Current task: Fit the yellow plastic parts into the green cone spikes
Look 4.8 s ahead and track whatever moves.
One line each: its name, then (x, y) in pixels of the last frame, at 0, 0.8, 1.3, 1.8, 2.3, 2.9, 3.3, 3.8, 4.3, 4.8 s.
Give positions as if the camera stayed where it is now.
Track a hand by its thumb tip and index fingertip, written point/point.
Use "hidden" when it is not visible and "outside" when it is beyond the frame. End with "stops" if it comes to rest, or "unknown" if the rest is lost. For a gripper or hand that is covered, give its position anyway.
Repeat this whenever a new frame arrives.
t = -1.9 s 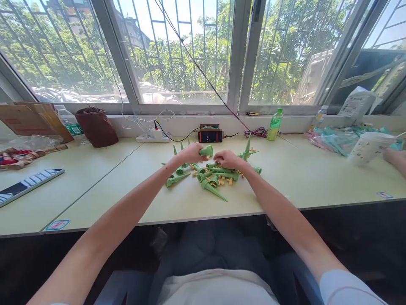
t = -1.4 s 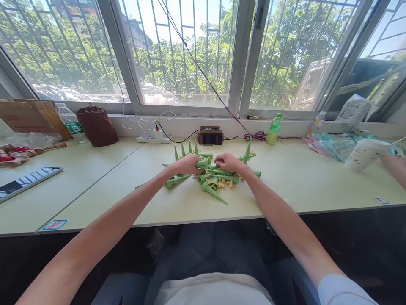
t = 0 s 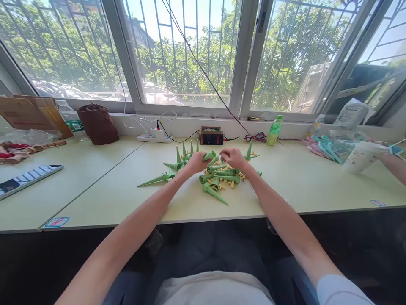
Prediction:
green cone spike: (209, 156) (203, 150) (203, 157) (201, 161) (192, 149) (206, 146) (208, 149) (211, 158) (213, 176) (203, 142)
green cone spike: (214, 193) (214, 193) (208, 190) (206, 176) (221, 144) (224, 159) (224, 159) (225, 161) hidden hidden
left hand: (212, 159)/(207, 164) (208, 151)/(205, 157) (203, 170)/(201, 171) (202, 179)/(197, 175) (199, 162)/(193, 162) (206, 159)/(203, 157) (208, 157)/(205, 157) (212, 167)/(208, 168) (214, 190)/(202, 183) (203, 156)/(196, 154)
right hand: (223, 155)/(219, 157) (206, 186)/(208, 181) (202, 179)/(202, 177) (205, 167)/(202, 169) (226, 138)/(220, 135) (228, 151)/(225, 148) (227, 155)/(224, 153) (227, 153)/(224, 154) (224, 157)/(221, 155) (223, 156)/(222, 154)

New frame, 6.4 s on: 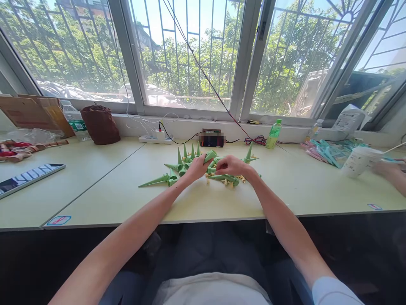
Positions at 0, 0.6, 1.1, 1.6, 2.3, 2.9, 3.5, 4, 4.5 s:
green cone spike: (210, 157) (210, 155) (206, 154) (208, 160) (207, 160) (200, 150) (198, 148) (204, 152) (205, 154)
left hand: (212, 159)/(209, 163) (213, 158)/(208, 164) (216, 157)/(213, 166) (209, 162)/(206, 169) (207, 162)/(206, 167) (202, 154)/(203, 160) (204, 146)/(202, 150) (211, 150)/(209, 152) (211, 149)/(209, 154)
right hand: (216, 174)/(219, 175) (226, 149)/(225, 154) (221, 155)/(219, 156) (218, 162)/(217, 164) (218, 180)/(218, 179) (212, 153)/(211, 154) (211, 155)/(209, 154) (219, 169)/(218, 172) (221, 171)/(222, 175)

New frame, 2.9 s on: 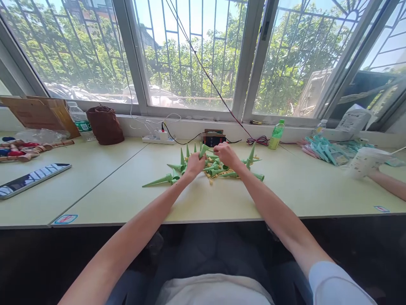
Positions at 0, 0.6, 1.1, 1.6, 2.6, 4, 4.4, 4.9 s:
green cone spike: (203, 151) (201, 148) (207, 152) (209, 155) (212, 162) (214, 163) (215, 162) (216, 158)
left hand: (206, 154)/(206, 161) (208, 146)/(205, 150) (214, 150)/(212, 152) (215, 149)/(212, 154) (217, 151)/(215, 158) (219, 157)/(217, 154) stops
right hand: (215, 153)/(214, 154) (214, 155)/(213, 155) (222, 170)/(221, 173) (224, 172)/(225, 175) (220, 170)/(222, 171) (219, 156)/(221, 162) (219, 154)/(222, 161) (220, 153)/(223, 163)

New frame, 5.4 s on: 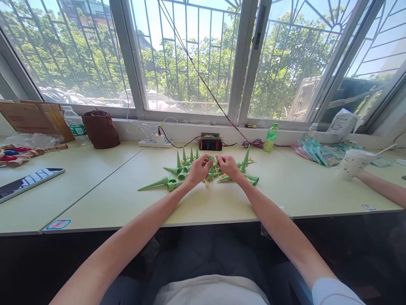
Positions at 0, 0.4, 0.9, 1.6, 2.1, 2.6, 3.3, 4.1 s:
left hand: (214, 161)/(213, 160) (217, 164)/(215, 161) (210, 152)/(212, 169) (217, 166)/(216, 164) (215, 157)/(213, 162) (218, 165)/(214, 160) (209, 153)/(212, 169) (218, 165)/(214, 166)

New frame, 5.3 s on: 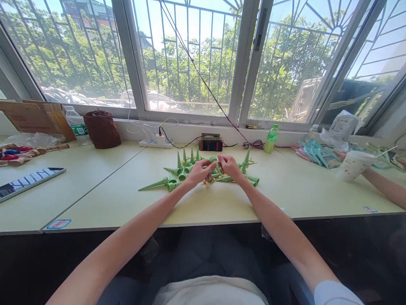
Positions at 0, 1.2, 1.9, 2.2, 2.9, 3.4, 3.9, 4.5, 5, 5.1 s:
left hand: (218, 164)/(213, 169) (214, 157)/(214, 169) (217, 167)/(218, 161) (214, 157)/(212, 169) (218, 166)/(212, 166) (218, 165)/(215, 161) (215, 157)/(215, 169) stops

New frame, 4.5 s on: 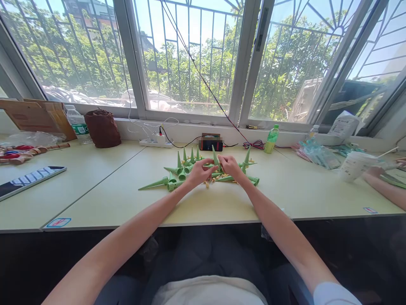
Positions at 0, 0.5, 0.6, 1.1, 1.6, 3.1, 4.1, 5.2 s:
green cone spike: (215, 158) (216, 160) (215, 160) (213, 159) (212, 159) (209, 158) (203, 160) (203, 158)
left hand: (219, 167)/(216, 165) (218, 166)/(217, 166) (218, 166)/(216, 167) (218, 164)/(214, 168) (217, 164)/(215, 169) (214, 163)/(211, 167) (206, 166)/(204, 164) (207, 161)/(205, 163)
right hand: (218, 155)/(224, 166) (217, 158)/(222, 167) (217, 158)/(222, 168) (215, 159)/(223, 168) (210, 164)/(221, 169) (213, 160)/(218, 171) (214, 182)/(213, 183) (215, 164)/(215, 165)

